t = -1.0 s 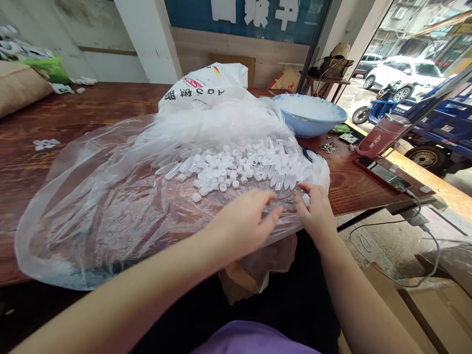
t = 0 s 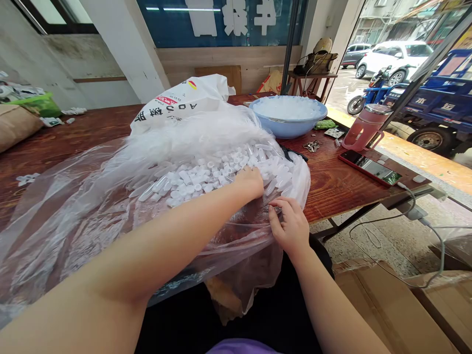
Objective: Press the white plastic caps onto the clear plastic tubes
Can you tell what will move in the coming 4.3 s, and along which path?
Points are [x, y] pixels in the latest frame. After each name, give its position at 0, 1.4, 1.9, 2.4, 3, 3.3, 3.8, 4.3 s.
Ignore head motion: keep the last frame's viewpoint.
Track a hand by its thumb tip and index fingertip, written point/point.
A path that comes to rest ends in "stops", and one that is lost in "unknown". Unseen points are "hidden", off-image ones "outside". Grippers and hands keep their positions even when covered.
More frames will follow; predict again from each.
bunch of clear plastic tubes: hidden [185, 245] [170, 243] [175, 243] [179, 242] [179, 243] [182, 243] [185, 244]
left hand: [261, 187]/[257, 174] [181, 247]/[194, 238] [172, 250]/[184, 240] [177, 246]/[182, 243] [180, 242]/[184, 241] [180, 243]/[184, 241] [175, 245]/[179, 242] [176, 248]/[182, 242]
right hand: [272, 208]/[269, 205] [209, 243]/[204, 242] [193, 243]/[176, 240] [190, 246]/[184, 237] [188, 243]/[186, 243] [181, 246]/[181, 241] [193, 215]/[198, 220] [196, 215]/[191, 203]

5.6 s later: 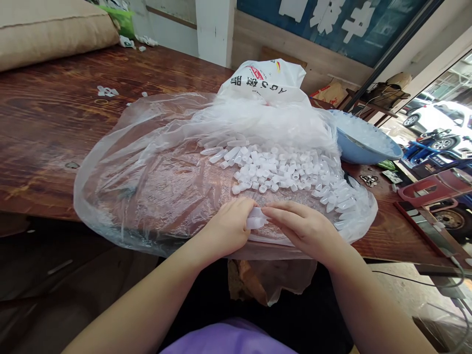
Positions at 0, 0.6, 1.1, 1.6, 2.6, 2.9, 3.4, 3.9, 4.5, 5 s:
right hand: [278, 220]/[257, 213] [272, 219]/[268, 215] [275, 223]/[266, 213] [280, 207]/[272, 203] [277, 236]/[262, 224] [276, 235]/[262, 229] [266, 233]/[274, 241] [269, 235]/[261, 230] [267, 239]/[266, 236] [279, 227]/[269, 227]

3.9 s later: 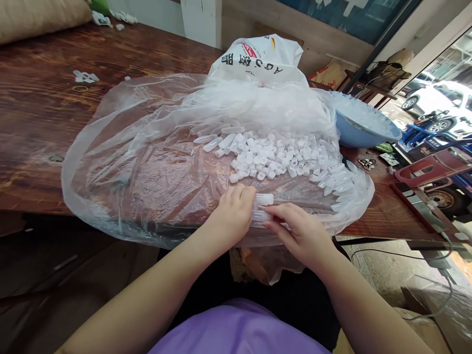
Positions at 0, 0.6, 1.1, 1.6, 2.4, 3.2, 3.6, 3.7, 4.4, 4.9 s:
bunch of clear plastic tubes: [261, 206] [261, 206] [261, 209] [251, 203] [250, 204] [253, 206] [251, 210] [251, 209] [256, 212] [252, 246]
left hand: [247, 207]/[253, 199] [246, 206]/[252, 197] [240, 211]/[253, 195] [247, 210]/[252, 195] [250, 213]/[250, 202] [253, 215]/[252, 204] [258, 216]/[251, 207] [261, 219]/[250, 208] [256, 222]/[250, 209] [268, 268]/[251, 249]
right hand: [267, 220]/[260, 215] [266, 223]/[264, 221] [277, 211]/[267, 212] [258, 212]/[255, 215] [316, 181]/[315, 177] [264, 214]/[263, 205] [271, 218]/[259, 217] [272, 222]/[258, 219] [274, 229]/[268, 221] [275, 268]/[270, 257]

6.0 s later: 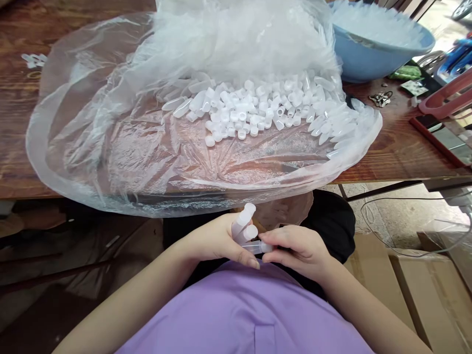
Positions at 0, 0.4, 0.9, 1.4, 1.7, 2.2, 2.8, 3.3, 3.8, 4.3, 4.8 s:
bunch of clear plastic tubes: [246, 229] [249, 232] [248, 227] [244, 221] [244, 216] [252, 222] hidden hidden hidden hidden hidden
left hand: [258, 272]/[248, 246] [263, 265]/[249, 239] [264, 256]/[248, 232] [265, 238]/[248, 232] [269, 227]/[258, 230] [276, 239]/[265, 237] [280, 191]/[278, 192] [275, 226]/[282, 220] [267, 129]/[266, 131] [278, 127]/[275, 124] [282, 105]/[280, 114]
right hand: [267, 265]/[261, 247] [267, 226]/[272, 255] [265, 245]/[259, 230] [263, 233]/[258, 220] [248, 259]/[266, 205] [254, 263]/[262, 221] [299, 220]/[296, 210] [301, 139]/[296, 135] [290, 126]/[289, 125] [305, 148]/[299, 140] [311, 145]/[310, 133]

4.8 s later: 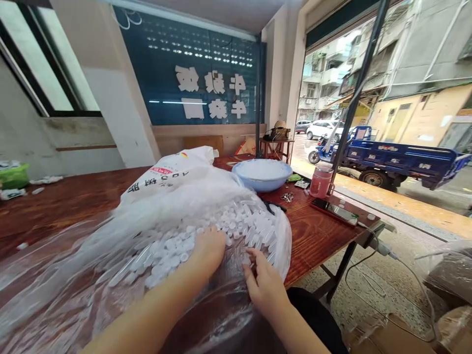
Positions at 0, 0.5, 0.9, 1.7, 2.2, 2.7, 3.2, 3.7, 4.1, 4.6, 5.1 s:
white plastic cap: hidden hidden hidden hidden hidden hidden hidden hidden hidden [217, 300] [195, 351]
left hand: [217, 239]/[221, 241] [218, 280]/[216, 279] [218, 247]/[216, 249] unknown

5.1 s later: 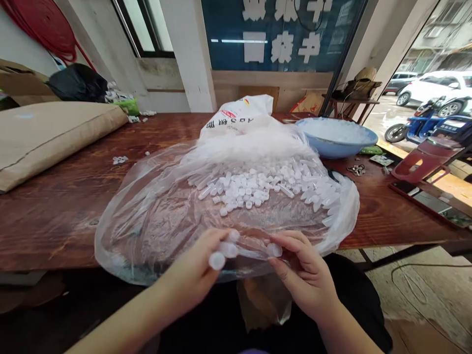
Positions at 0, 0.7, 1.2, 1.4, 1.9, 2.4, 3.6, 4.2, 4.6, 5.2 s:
bunch of clear plastic tubes: [225, 251] [256, 311] [259, 303] [256, 309] [252, 303] [247, 316] [268, 336] hidden hidden hidden
white plastic cap: [274, 250] [273, 319] [276, 308] [273, 310] [267, 308] [264, 326] outside hidden hidden hidden
left hand: [221, 249]/[232, 233] [271, 328]/[267, 341] [270, 320]/[265, 332] [267, 320]/[261, 330] [262, 314]/[256, 331] [257, 330]/[257, 340] outside [286, 281]/[283, 281] [286, 270]/[287, 264] [202, 188]/[199, 173]
right hand: [273, 259]/[268, 240] [272, 311]/[279, 323] [279, 321]/[271, 306] [271, 312]/[273, 321] [276, 230]/[273, 233] [264, 207]/[266, 204] [277, 329]/[273, 321] [291, 280]/[285, 274] [288, 235]/[281, 234] [261, 215]/[260, 213]

